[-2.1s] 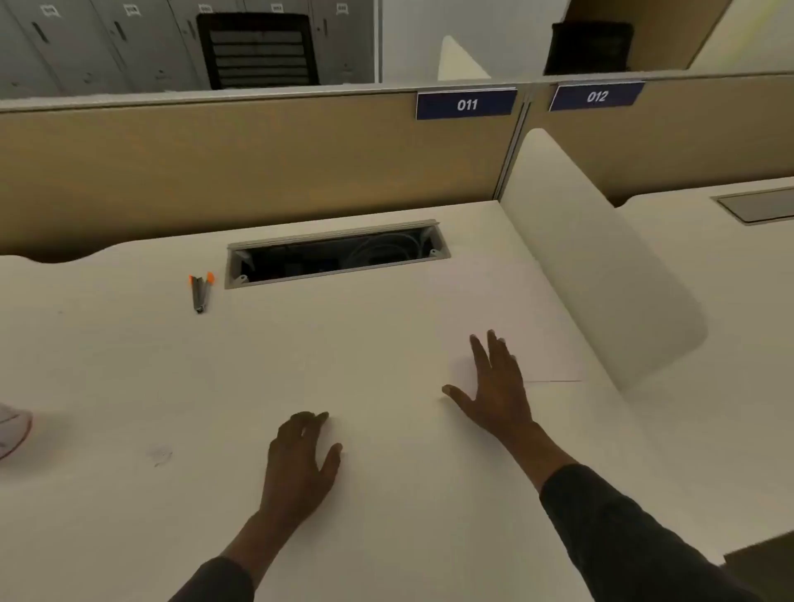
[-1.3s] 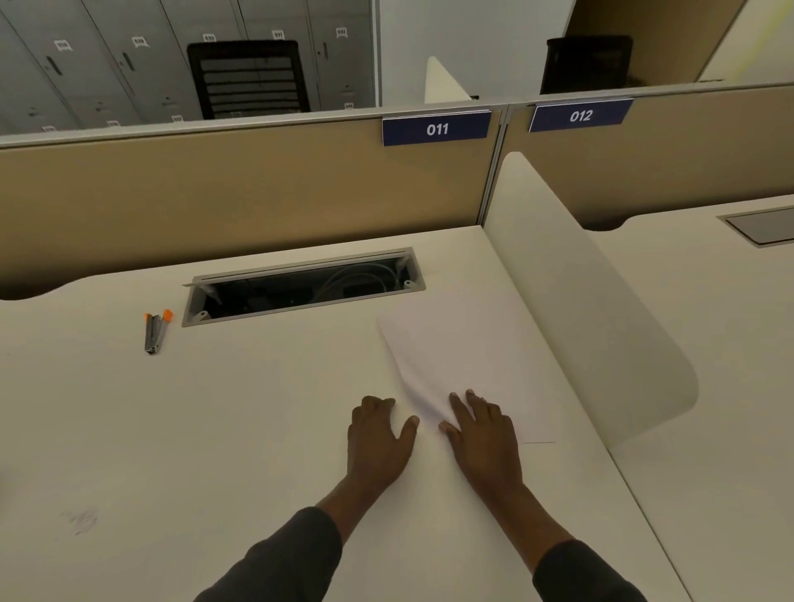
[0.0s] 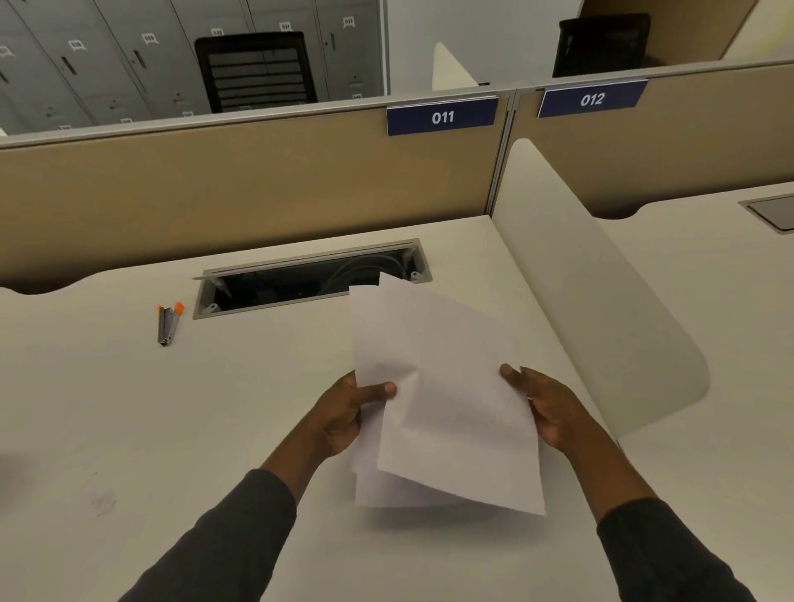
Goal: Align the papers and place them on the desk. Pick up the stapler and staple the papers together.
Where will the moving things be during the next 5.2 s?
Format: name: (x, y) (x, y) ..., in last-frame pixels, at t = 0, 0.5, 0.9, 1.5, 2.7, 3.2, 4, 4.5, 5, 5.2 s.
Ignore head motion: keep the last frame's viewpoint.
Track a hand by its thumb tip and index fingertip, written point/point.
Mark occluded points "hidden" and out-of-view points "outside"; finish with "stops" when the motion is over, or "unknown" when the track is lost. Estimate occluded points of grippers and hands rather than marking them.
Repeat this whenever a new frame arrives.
stack of white paper sheets: (449, 395) (426, 404) (400, 424) (337, 401) (301, 372) (300, 420) (266, 453) (229, 474) (211, 480) (204, 467)
left hand: (395, 391)/(398, 372) (376, 393)/(382, 393) (331, 398)/(342, 393) (265, 406)/(270, 385) (220, 406)/(224, 394) (140, 341)/(157, 312) (141, 393)/(147, 392) (131, 433)/(131, 435) (142, 432)/(142, 437) (150, 431)/(151, 436)
right hand: (501, 371)/(496, 375) (488, 384)/(481, 375) (461, 390)/(462, 375) (388, 368)/(386, 347) (363, 367)/(357, 362) (375, 378)/(368, 376) (334, 405)/(322, 404) (280, 412)/(285, 402) (153, 346)/(173, 326) (142, 335)/(179, 317)

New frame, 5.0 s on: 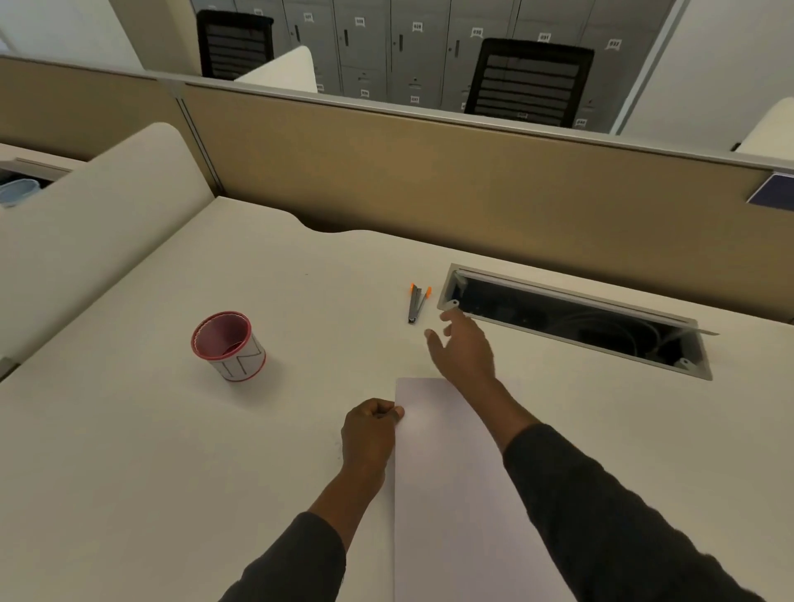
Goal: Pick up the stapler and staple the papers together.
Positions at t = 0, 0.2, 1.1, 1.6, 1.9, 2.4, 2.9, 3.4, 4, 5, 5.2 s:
stack of white paper sheets: (462, 496) (453, 477) (488, 491) (536, 562) (554, 583) (582, 596) (588, 599) (564, 595) outside outside (572, 595)
small grey and orange stapler: (417, 304) (417, 304) (474, 309) (541, 405) (581, 425) (610, 444) (617, 445) (622, 452) (609, 457) (609, 455) (630, 433)
left hand: (401, 408)/(403, 415) (402, 408)/(404, 415) (426, 422)/(428, 428) (484, 446)/(489, 452) (521, 449)/(524, 454) (551, 463)/(562, 471) (562, 459)/(569, 464) (560, 453)/(566, 458) (560, 449)/(564, 454) (565, 451)/(570, 457) (556, 451)/(562, 459)
right hand: (428, 331)/(443, 317) (407, 310)/(434, 305) (468, 309)/(461, 303) (520, 421)/(523, 407) (559, 436)/(568, 434) (592, 443)/(586, 425) (588, 452)/(590, 428) (596, 476)/(590, 425) (587, 478)/(584, 436) (589, 475)/(587, 439) (600, 449)/(600, 412)

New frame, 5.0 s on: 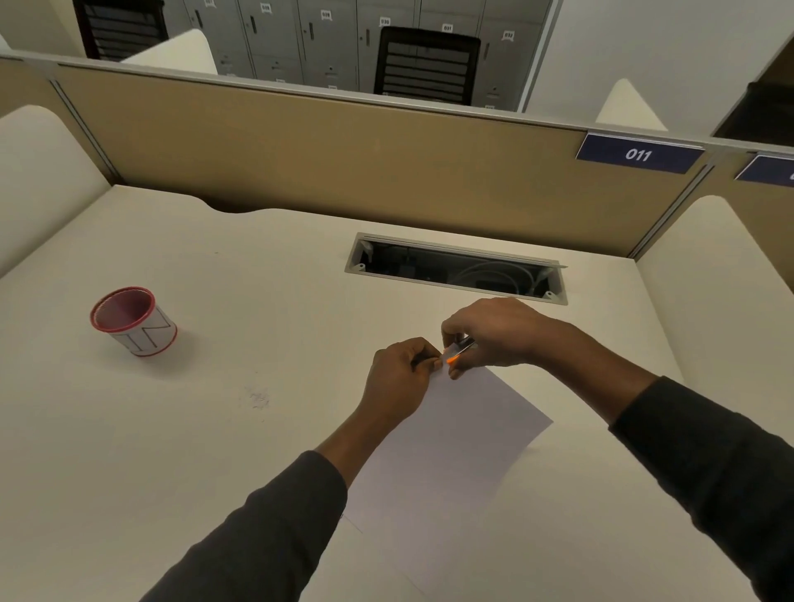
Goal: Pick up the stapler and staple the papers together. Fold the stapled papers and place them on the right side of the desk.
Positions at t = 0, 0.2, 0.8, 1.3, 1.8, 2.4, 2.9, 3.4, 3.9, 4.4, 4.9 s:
stack of white paper sheets: (434, 469) (439, 460) (445, 452) (394, 445) (358, 393) (359, 381) (382, 438) (412, 461) (475, 386) (490, 534) (504, 519)
small grey and orange stapler: (459, 350) (467, 328) (489, 358) (390, 314) (326, 279) (321, 271) stops
left hand: (432, 356)/(437, 361) (426, 358)/(431, 363) (393, 369)/(398, 373) (350, 391)/(352, 398) (353, 389)/(355, 391) (357, 393)/(358, 393) (348, 387)/(352, 392) (357, 347)/(360, 351) (452, 431)/(456, 424) (417, 425)/(423, 411) (428, 426)/(426, 406)
right hand: (447, 369)/(448, 344) (449, 344)/(453, 320) (480, 341)/(472, 341) (380, 301)/(393, 302) (313, 272)/(336, 269) (310, 248)/(339, 265) (458, 346)/(466, 349) (473, 421)/(466, 407) (446, 391)/(453, 363) (541, 406)/(518, 388) (564, 398)/(576, 373)

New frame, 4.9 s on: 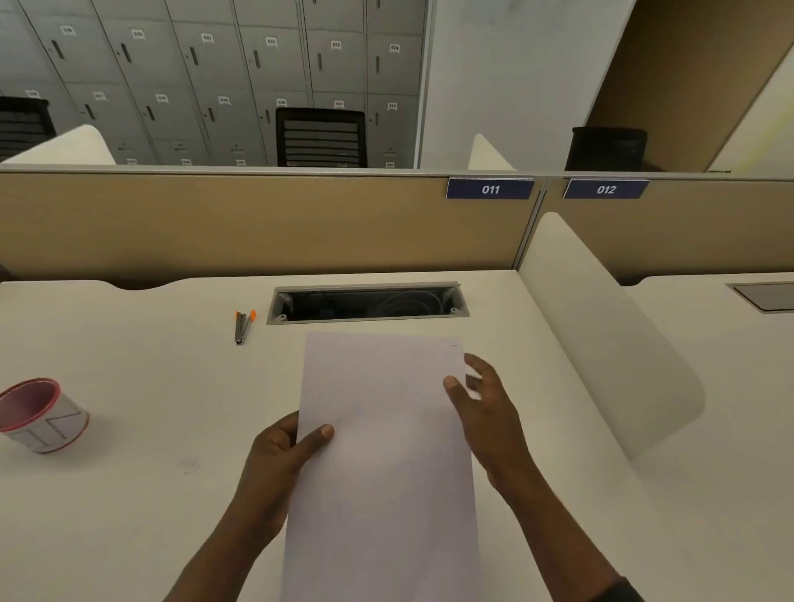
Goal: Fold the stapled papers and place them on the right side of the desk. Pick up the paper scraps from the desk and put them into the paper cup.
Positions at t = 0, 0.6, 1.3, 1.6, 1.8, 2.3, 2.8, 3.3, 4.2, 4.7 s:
stack of white paper sheets: (385, 465) (451, 430) (514, 422) (517, 416) (516, 409) (522, 400) (522, 400) (522, 400) (522, 400) hidden
left hand: (341, 429)/(340, 415) (446, 419)/(408, 378) (477, 399)/(471, 402) (487, 395)/(471, 368) (500, 410)/(484, 380) (517, 424)/(496, 387) (513, 420)/(492, 379) (393, 453)/(380, 440) (151, 505)/(142, 487) (143, 498)/(142, 483)
right hand: (446, 379)/(456, 359) (494, 408)/(481, 392) (552, 391)/(561, 379) (554, 387)/(564, 367) (542, 390)/(559, 367) (544, 400)/(554, 375) (541, 395)/(554, 371) (427, 439)/(429, 428) (197, 480)/(195, 447) (210, 471)/(191, 474)

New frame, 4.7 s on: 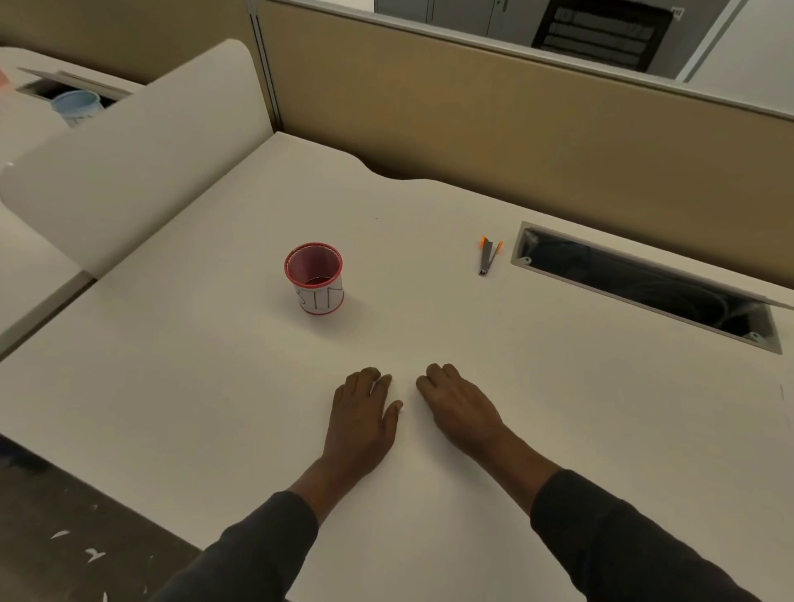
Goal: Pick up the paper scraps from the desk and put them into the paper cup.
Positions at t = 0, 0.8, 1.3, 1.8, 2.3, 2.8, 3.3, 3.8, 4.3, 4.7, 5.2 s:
bunch of tiny paper scraps: (439, 387) (458, 387) (459, 386) (457, 380) (421, 344) (322, 248) hidden hidden hidden hidden hidden
left hand: (395, 403)/(387, 383) (430, 394)/(432, 377) (420, 394)/(434, 393) (421, 379)/(432, 379) (411, 338)/(419, 340) (310, 251)/(321, 255) (307, 249)/(300, 251) (301, 252)/(301, 251) (298, 249)/(301, 248) (293, 248)/(298, 246) (289, 253)/(299, 253)
right hand: (448, 403)/(434, 399) (464, 382)/(459, 378) (466, 381)/(462, 377) (462, 378)/(459, 372) (431, 340)/(427, 335) (329, 248)/(324, 246) (313, 257)/(320, 255) (306, 259)/(320, 254) stops

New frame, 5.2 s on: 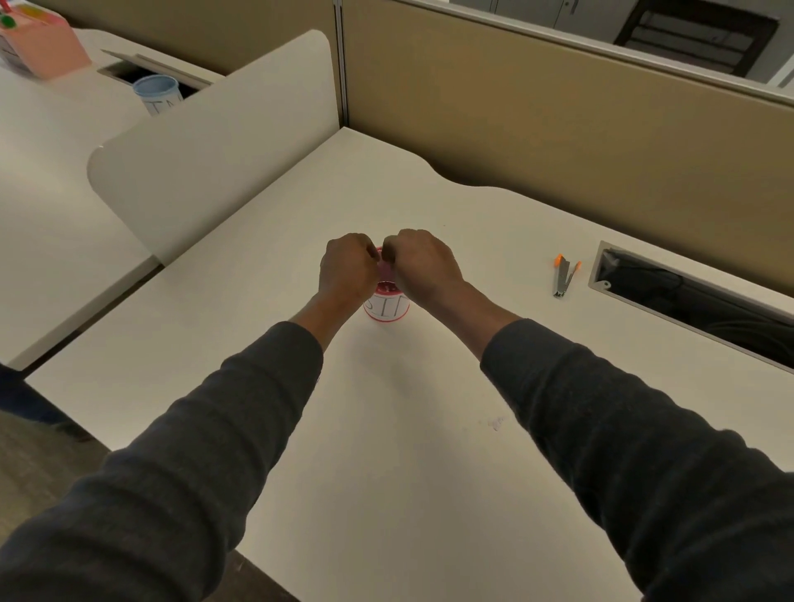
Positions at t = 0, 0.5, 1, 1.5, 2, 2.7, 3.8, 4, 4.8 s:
tiny white paper scrap: (495, 425) (495, 425) (495, 425) (495, 425) (492, 391) (487, 339) hidden hidden hidden
left hand: (365, 259)/(373, 259) (421, 275)/(429, 276) (491, 469)/(470, 412) (475, 454)/(461, 405) (475, 455)/(461, 407) (476, 439)/(460, 389) (475, 437)/(459, 395) (476, 436)/(459, 395) (474, 444)/(459, 396)
right hand: (383, 262)/(390, 261) (475, 278)/(466, 278) (528, 465)/(538, 423) (500, 437)/(511, 416) (506, 441)/(496, 427) (491, 336)/(485, 330) (389, 270)/(389, 259) (391, 270)/(382, 263) (519, 424)/(510, 404)

